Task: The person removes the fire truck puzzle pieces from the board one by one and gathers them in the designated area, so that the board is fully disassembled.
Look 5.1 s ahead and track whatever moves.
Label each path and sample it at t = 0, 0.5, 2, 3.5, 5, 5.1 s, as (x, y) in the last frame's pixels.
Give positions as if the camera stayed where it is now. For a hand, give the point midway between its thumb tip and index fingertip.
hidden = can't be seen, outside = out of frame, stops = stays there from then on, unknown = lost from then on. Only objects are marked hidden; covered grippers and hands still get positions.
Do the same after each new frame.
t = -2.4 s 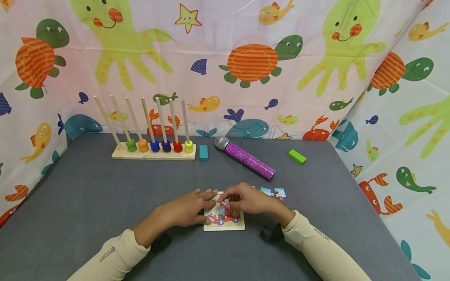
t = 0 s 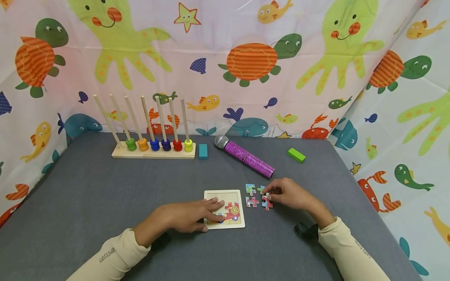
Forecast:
red puzzle piece with yellow hose reel: (233, 208) (233, 208) (233, 208) (232, 210) (252, 199) (253, 199)
right hand: (267, 195) (266, 193) (235, 199) (233, 210) (252, 193) (254, 193)

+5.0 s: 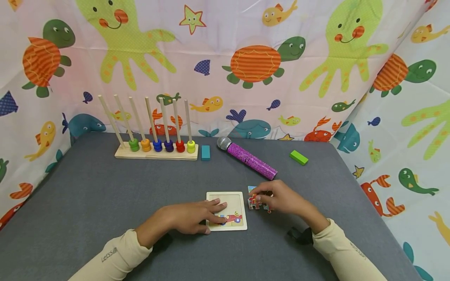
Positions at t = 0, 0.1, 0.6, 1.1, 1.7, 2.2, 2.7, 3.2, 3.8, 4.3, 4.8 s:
red puzzle piece with yellow hose reel: (255, 201) (256, 201) (270, 202) (279, 202) (284, 207) stops
right hand: (254, 195) (257, 195) (269, 196) (278, 197) (282, 201) (281, 195) (260, 199) (242, 207) (226, 211) (220, 212) (219, 214)

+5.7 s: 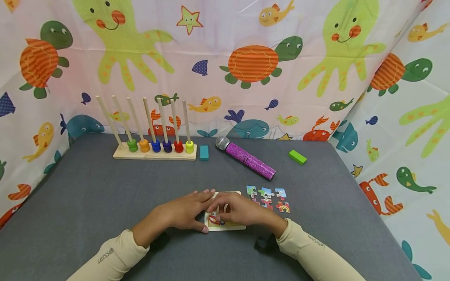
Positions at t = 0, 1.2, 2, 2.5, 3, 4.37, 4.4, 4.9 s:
corner puzzle piece with truck bumper: (214, 219) (218, 214) (243, 207) (254, 210) (254, 218) stops
right hand: (215, 213) (218, 208) (242, 201) (253, 205) (254, 211) (238, 207) (237, 208) (231, 211)

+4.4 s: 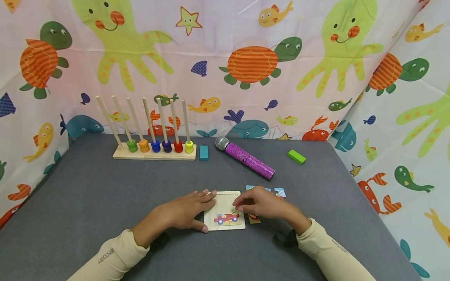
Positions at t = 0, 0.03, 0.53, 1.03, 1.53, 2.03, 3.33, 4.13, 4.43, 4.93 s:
edge puzzle piece with blue front wheel: (222, 221) (222, 221) (222, 221) (222, 221) (222, 221) (222, 220) (235, 214) (260, 213) (265, 216) (267, 218)
right hand: (237, 207) (237, 207) (230, 210) (228, 212) (228, 215) (225, 214) (238, 208) (260, 207) (266, 209) (268, 211)

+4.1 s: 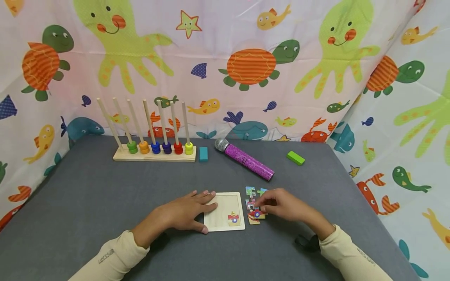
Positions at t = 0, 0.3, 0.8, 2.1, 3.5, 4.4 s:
edge puzzle piece with blue front wheel: (259, 214) (264, 217) (266, 219) (268, 223) (268, 223) hidden
right hand: (259, 207) (265, 210) (267, 212) (241, 210) (234, 212) (235, 217)

